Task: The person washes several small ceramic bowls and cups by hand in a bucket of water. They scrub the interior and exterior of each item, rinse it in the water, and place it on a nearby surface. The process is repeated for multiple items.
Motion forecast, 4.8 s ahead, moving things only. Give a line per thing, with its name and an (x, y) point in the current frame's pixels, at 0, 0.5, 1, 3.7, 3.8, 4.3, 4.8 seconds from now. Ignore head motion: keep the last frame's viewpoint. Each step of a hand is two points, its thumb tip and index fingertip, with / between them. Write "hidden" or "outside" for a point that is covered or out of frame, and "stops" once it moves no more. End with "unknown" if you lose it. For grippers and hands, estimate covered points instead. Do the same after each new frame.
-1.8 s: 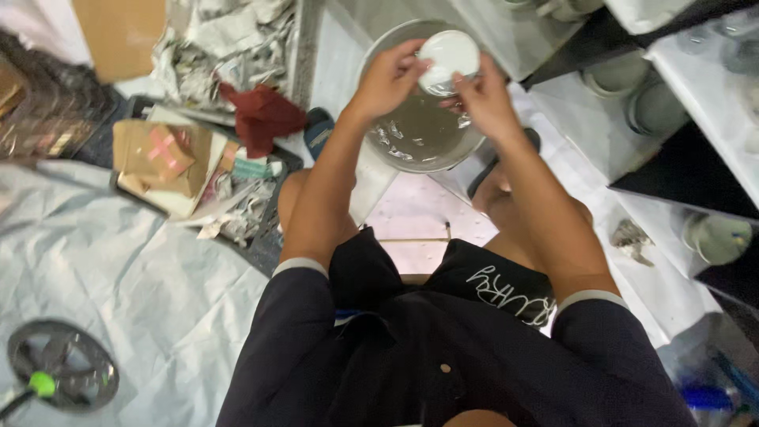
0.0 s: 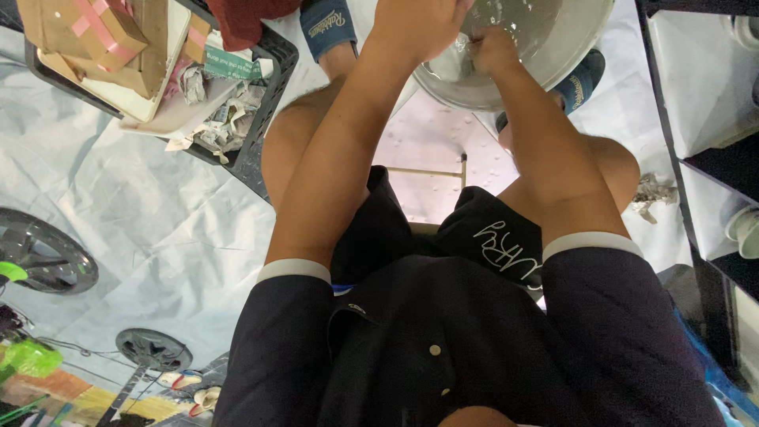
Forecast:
small white ceramic bowl: (453, 55) (457, 39) (485, 34) outside outside (463, 56) (496, 11)
right hand: (471, 44)/(473, 40) (484, 25)/(485, 35) (515, 20)/(511, 19) outside outside (483, 51)/(483, 45) (516, 8)/(513, 4)

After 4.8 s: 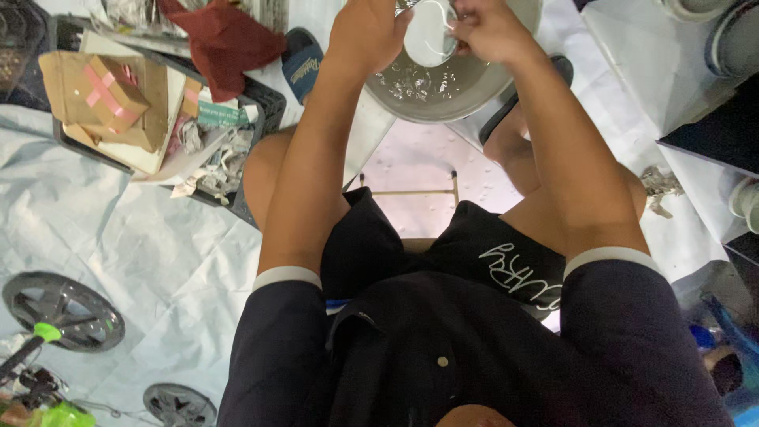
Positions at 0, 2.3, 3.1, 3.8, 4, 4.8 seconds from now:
small white ceramic bowl: (429, 32) outside (415, 38) outside outside outside
left hand: (411, 20)/(401, 4) (417, 43)/(409, 0) (396, 39)/(398, 9) outside outside outside
right hand: (449, 27)/(448, 25) outside (436, 47)/(438, 41) outside outside outside

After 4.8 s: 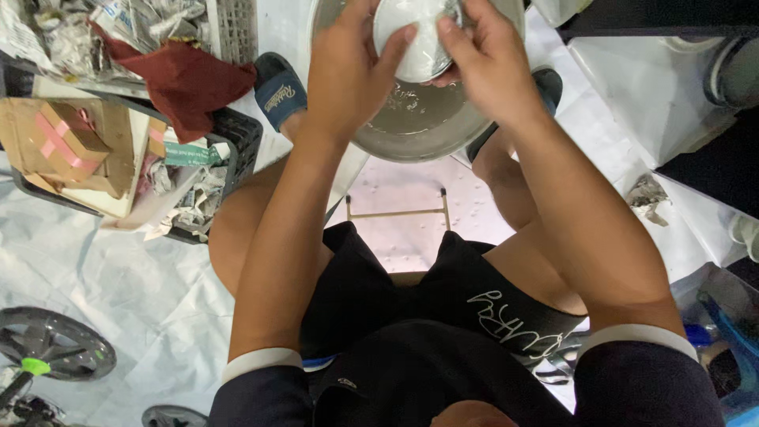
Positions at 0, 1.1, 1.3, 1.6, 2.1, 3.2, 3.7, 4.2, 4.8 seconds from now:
small white ceramic bowl: (415, 36) (388, 87) (384, 89) (394, 77) (409, 66) (413, 37) (463, 45) (510, 52) (705, 213)
left hand: (405, 22)/outside (371, 72)/(364, 53) (361, 65)/(356, 49) (385, 60)/(367, 41) (407, 46)/(399, 22) (396, 55)/(392, 12) unknown
right hand: (445, 23)/outside (401, 85)/(400, 83) (402, 82)/(401, 77) (420, 65)/(419, 55) (433, 42)/(432, 37) (449, 16)/(462, 22) (479, 5)/(488, 18) (548, 38)/(553, 29) (689, 221)/(699, 218)

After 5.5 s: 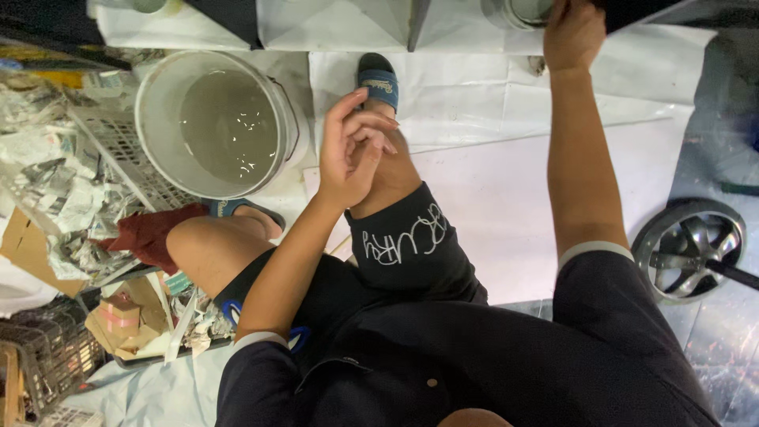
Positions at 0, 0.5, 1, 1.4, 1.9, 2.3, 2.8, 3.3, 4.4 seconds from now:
small white ceramic bowl: (530, 9) outside stops
pale ceramic bowl with dark rim: outside outside outside outside outside outside (314, 17) (163, 126) (224, 134)
left hand: (381, 139)/(364, 94) (327, 139)/(301, 97) (283, 131)/(241, 112) (264, 146)/(227, 124) (262, 115)/(238, 93) (277, 110)/(241, 87) (279, 101)/(266, 78) (209, 126)/(197, 118) (218, 148)/(221, 146)
right hand: outside/(568, 2) (482, 19)/(480, 18) outside outside outside outside (360, 31)/(369, 59) (220, 66)/(229, 68) (279, 96)/(278, 92)

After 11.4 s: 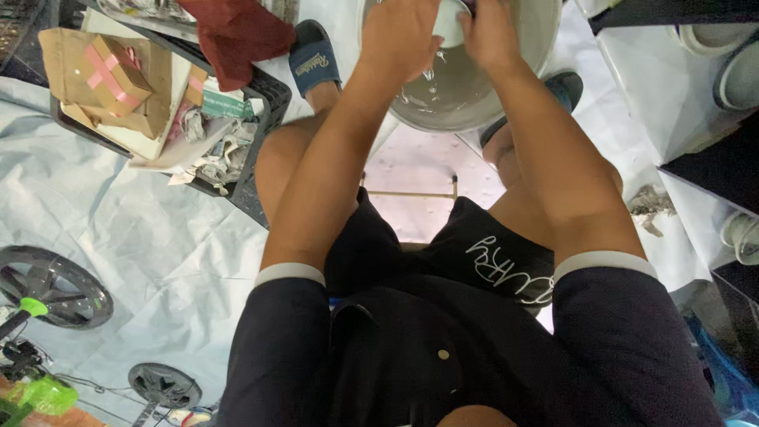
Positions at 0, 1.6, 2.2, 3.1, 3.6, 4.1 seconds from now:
pale ceramic bowl with dark rim: (446, 21) (482, 26) (483, 20) (467, 21) (475, 7) (489, 6)
left hand: (443, 41)/(434, 2) (487, 6)/outside (478, 1)/outside unknown
right hand: (464, 14)/(470, 1) outside/(504, 12) outside/(508, 2) outside outside outside

